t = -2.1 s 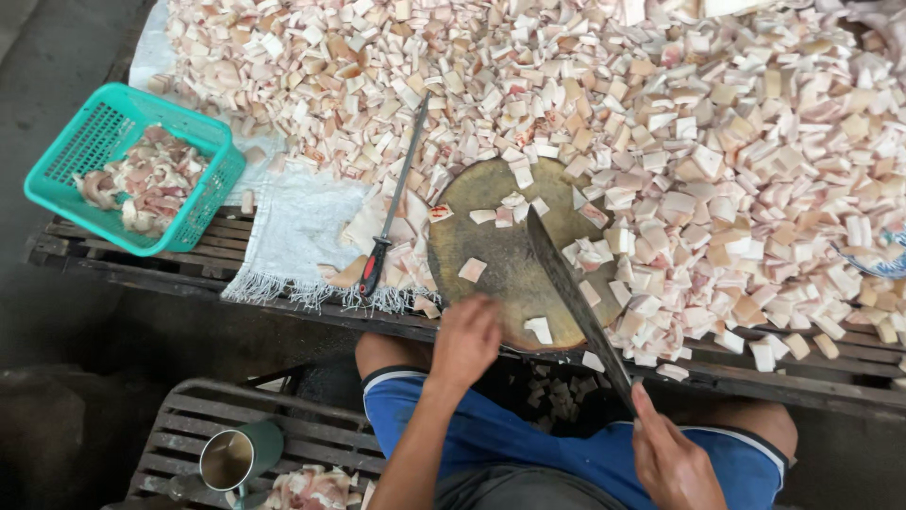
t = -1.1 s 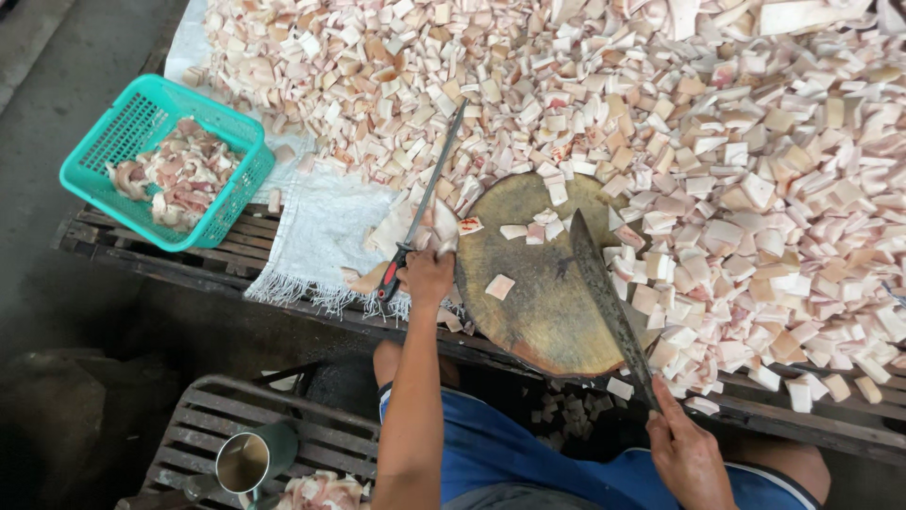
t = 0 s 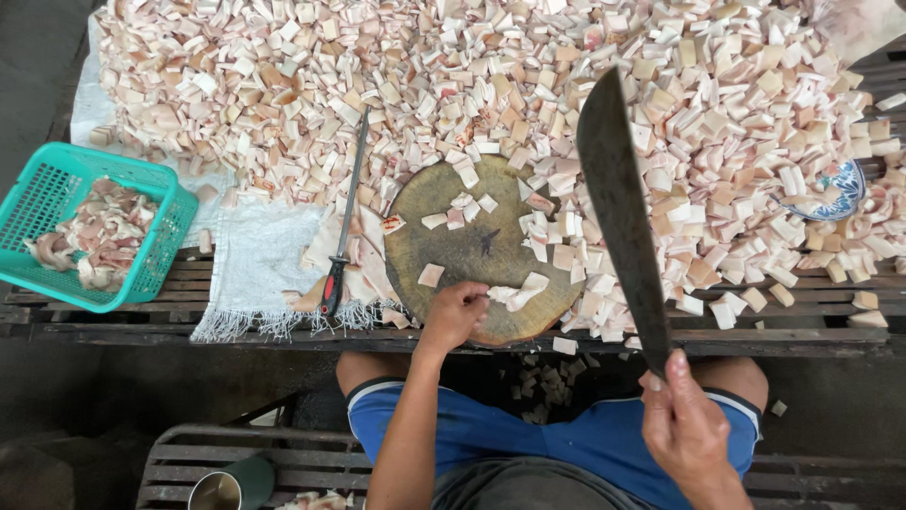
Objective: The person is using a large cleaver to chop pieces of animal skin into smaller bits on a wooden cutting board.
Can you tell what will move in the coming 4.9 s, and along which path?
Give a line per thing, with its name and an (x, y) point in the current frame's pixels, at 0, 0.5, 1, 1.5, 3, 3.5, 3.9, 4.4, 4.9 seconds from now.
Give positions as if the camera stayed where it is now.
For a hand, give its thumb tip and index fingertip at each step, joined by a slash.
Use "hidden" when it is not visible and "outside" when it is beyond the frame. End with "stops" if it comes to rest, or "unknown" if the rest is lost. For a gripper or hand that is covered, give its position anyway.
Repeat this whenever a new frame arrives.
large cleaver: (630, 241) (585, 284) (539, 308) (605, 257) (523, 320) (558, 234) (521, 258) (576, 267) (572, 281)
wide strip of pale skin: hidden hidden hidden hidden hidden (368, 247) (377, 242) (394, 257) (528, 314)
left hand: (484, 300)/(486, 291) (491, 300)/(492, 289) (490, 306)/(486, 304) (489, 316)/(487, 315) (449, 315)/(449, 306) (374, 295)/(370, 288) (384, 263)/(368, 260) (407, 265)/(389, 236) (503, 329)/(510, 308)
right hand: (647, 380)/(665, 349) (633, 393)/(639, 347) (605, 402)/(595, 352) (626, 397)/(636, 368) (612, 403)/(595, 359) (595, 335)/(602, 294) (559, 346)/(562, 306) (602, 372)/(611, 329) (623, 380)/(633, 336)

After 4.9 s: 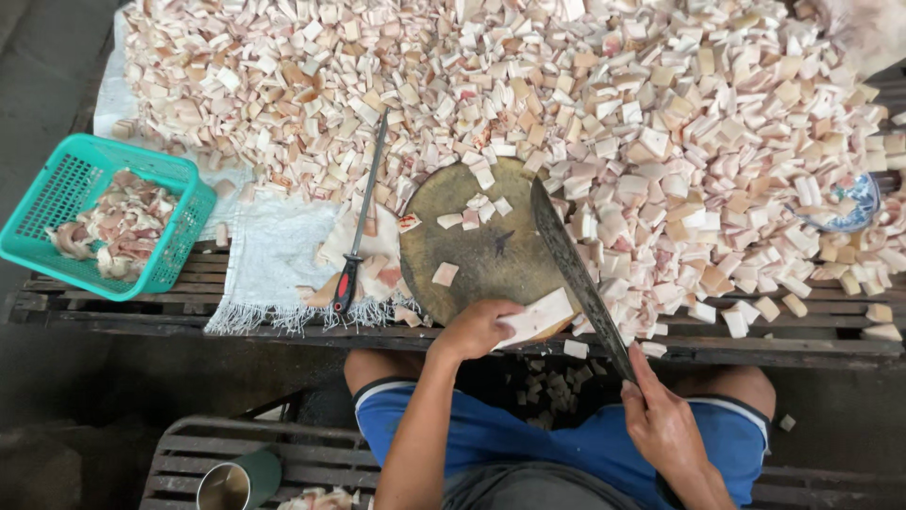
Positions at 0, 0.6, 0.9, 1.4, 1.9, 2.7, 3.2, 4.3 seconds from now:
large cleaver: (580, 286) (582, 272) (537, 300) (531, 299) (529, 306) (546, 302) (557, 264) (560, 265)
honing steel with red and black handle: (365, 211) (365, 211) (365, 211) (365, 211) (365, 211) (365, 211) (365, 211) (346, 216)
wide strip of pale skin: (535, 317) (524, 324) (526, 322) (524, 317) (524, 321) (516, 330) hidden hidden
left hand: (510, 332)/(518, 311) (512, 334)/(511, 313) (516, 334)/(513, 312) (518, 347)/(510, 308) (517, 351)/(506, 319) (513, 343)/(500, 331) (369, 303)/(359, 284) (322, 272)/(318, 267)
right hand: (629, 386)/(640, 342) (634, 391)/(643, 350) (605, 395)/(600, 351) (599, 395)/(592, 348) (600, 399)/(592, 353) (609, 421)/(608, 377) (608, 355)/(603, 314) (600, 356)/(602, 317)

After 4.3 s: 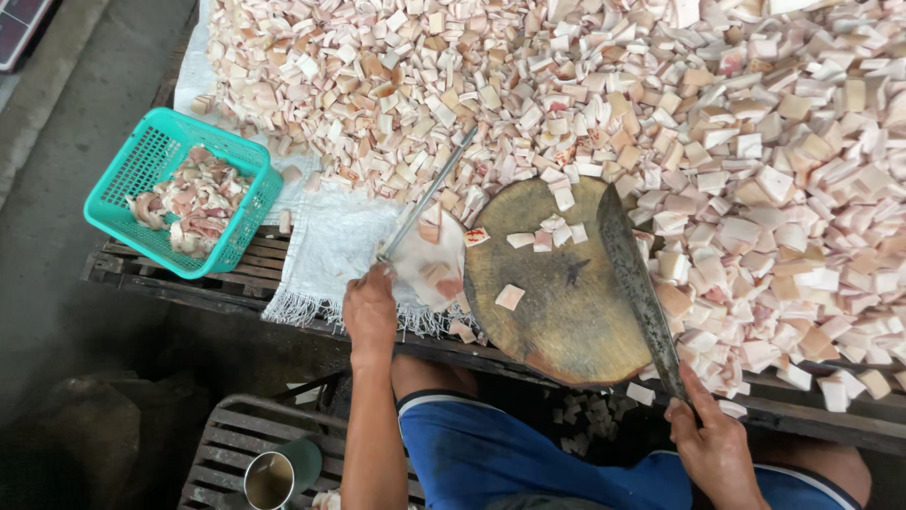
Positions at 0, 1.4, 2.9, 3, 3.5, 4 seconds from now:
large cleaver: (643, 300) (681, 317) (617, 332) (622, 332) (629, 292) (659, 293)
left hand: (387, 275)/(383, 268) (567, 362)/(568, 353) (551, 356)/(537, 349) (513, 336)/(506, 328) (443, 249)/(426, 235) (438, 235)/(432, 222)
right hand: (677, 410)/(686, 367) (725, 463)/(746, 424) (677, 467)/(682, 418) (685, 477)/(692, 434) (679, 401)/(677, 362) (691, 405)/(703, 365)

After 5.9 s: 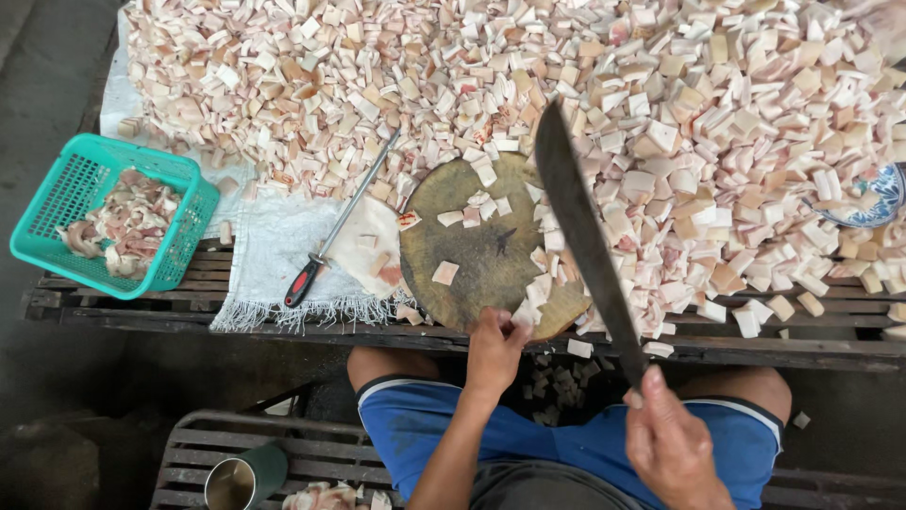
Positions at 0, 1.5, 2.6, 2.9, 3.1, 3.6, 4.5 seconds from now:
large cleaver: (595, 258) (587, 265) (528, 304) (574, 267) (537, 290) (568, 266) (533, 298)
long strip of whitish skin: hidden (429, 199) (491, 310) (497, 305) (498, 305) (492, 315) (501, 297)
left hand: (526, 326)/(507, 319) (416, 202)/(409, 178) (460, 315)/(465, 306) (467, 315)/(470, 307) (467, 315)/(470, 307) (471, 317)/(472, 310) (466, 322)/(461, 317)
right hand: (627, 400)/(635, 363) (624, 377)/(632, 333) (590, 404)/(582, 358) (620, 401)/(631, 360) (591, 400)/(591, 367) (595, 400)/(603, 365) (599, 416)/(595, 373)

